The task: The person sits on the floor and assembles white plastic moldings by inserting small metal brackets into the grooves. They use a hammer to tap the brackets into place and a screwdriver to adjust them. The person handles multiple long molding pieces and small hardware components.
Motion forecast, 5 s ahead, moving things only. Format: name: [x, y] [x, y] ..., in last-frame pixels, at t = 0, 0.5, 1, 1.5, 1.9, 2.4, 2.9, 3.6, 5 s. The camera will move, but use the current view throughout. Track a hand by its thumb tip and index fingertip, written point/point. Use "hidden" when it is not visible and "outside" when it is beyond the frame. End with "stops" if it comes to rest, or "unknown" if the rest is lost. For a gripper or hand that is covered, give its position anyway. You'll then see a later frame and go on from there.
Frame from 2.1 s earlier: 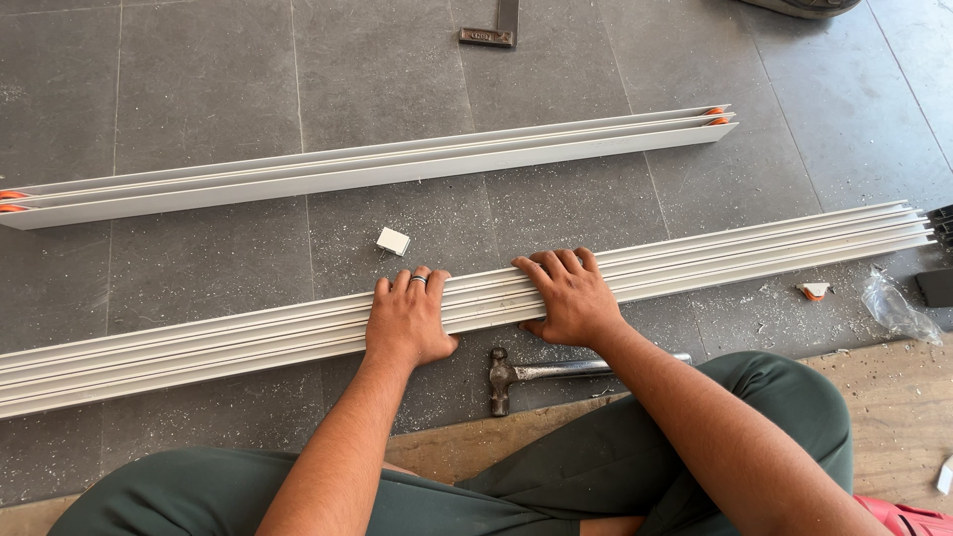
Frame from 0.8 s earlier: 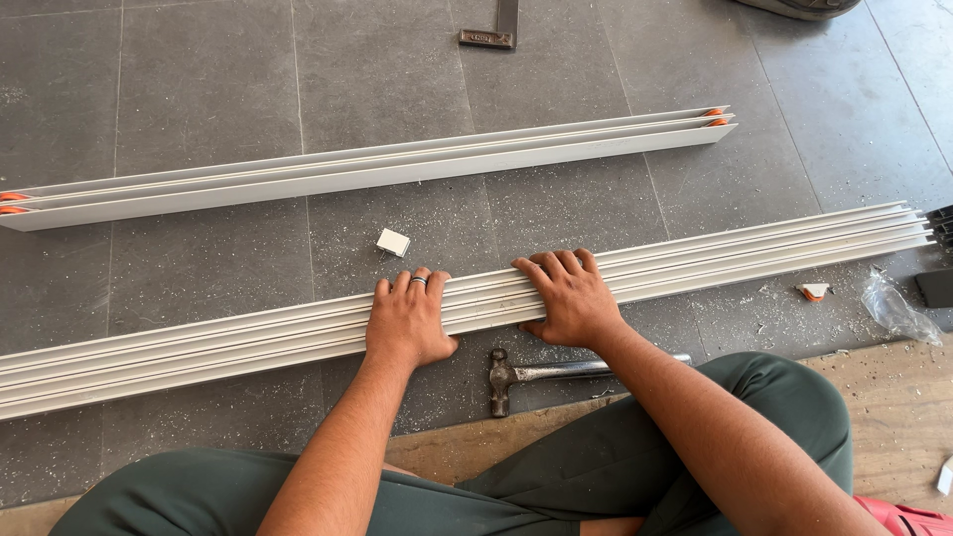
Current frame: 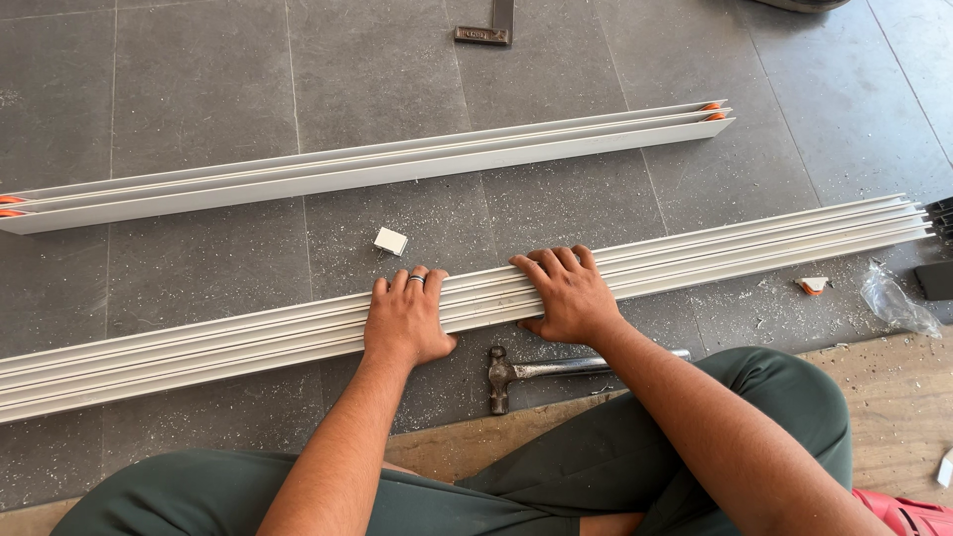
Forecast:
right hand: [522, 324]/[515, 256] [522, 325]/[515, 257] [520, 324]/[514, 255] [509, 309]/[516, 258] [507, 295]/[517, 261] [517, 263]/[523, 263] [515, 266]/[524, 264] [529, 263]/[531, 263] [528, 278]/[534, 259]

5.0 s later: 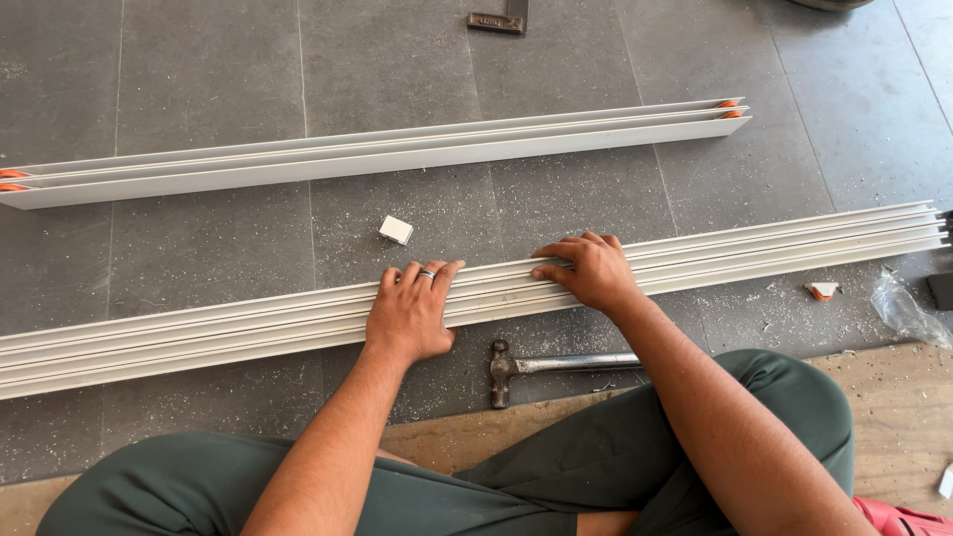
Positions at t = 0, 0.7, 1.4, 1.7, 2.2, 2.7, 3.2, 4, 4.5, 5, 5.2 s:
left hand: [444, 335]/[455, 260] [440, 337]/[452, 260] [460, 287]/[454, 267] [446, 281]/[455, 266] [446, 280]/[457, 265] [449, 283]/[457, 266] [449, 282]/[458, 264] [440, 280]/[449, 263] [441, 282]/[451, 265] [444, 285]/[454, 262] [465, 337]/[445, 244]
right hand: [532, 275]/[539, 256] [523, 278]/[537, 261] [526, 277]/[533, 255] [525, 277]/[534, 255] [525, 278]/[534, 257] [530, 291]/[535, 282] [531, 289]/[539, 279] [531, 287]/[536, 276] [519, 289]/[525, 278] [522, 289]/[530, 278] [524, 288]/[533, 272]

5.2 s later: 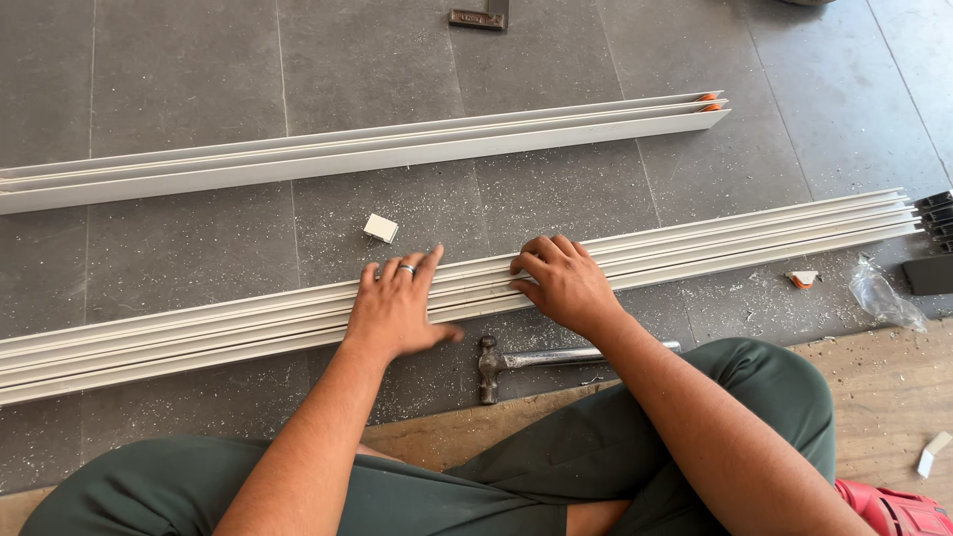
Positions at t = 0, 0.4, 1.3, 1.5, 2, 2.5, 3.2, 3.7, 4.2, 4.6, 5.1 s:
bundle of long white moldings: [463, 290] [469, 273] [472, 280] [467, 286] [453, 264] stops
small white box: [380, 228] [380, 228] [380, 228] [380, 228] [380, 228] [380, 228] [406, 197] [481, 282] [482, 320] [480, 313] [431, 289]
left hand: [454, 337]/[432, 244] [434, 320]/[427, 252] [438, 289]/[435, 285] [450, 298]/[440, 291] [424, 318]/[414, 232] [391, 313]/[404, 239] [376, 242]/[352, 211] [472, 282]/[473, 263] [477, 309]/[482, 297] [471, 304]/[479, 297] [419, 277]/[440, 271]
right hand: [512, 286]/[520, 270] [499, 308]/[505, 248] [522, 274]/[501, 240] [518, 279]/[498, 244] [515, 268]/[482, 217] [499, 294]/[472, 231] [407, 212]/[406, 185] [491, 275]/[486, 260] [497, 313]/[492, 302] [506, 296]/[500, 287] [506, 246]/[506, 239]

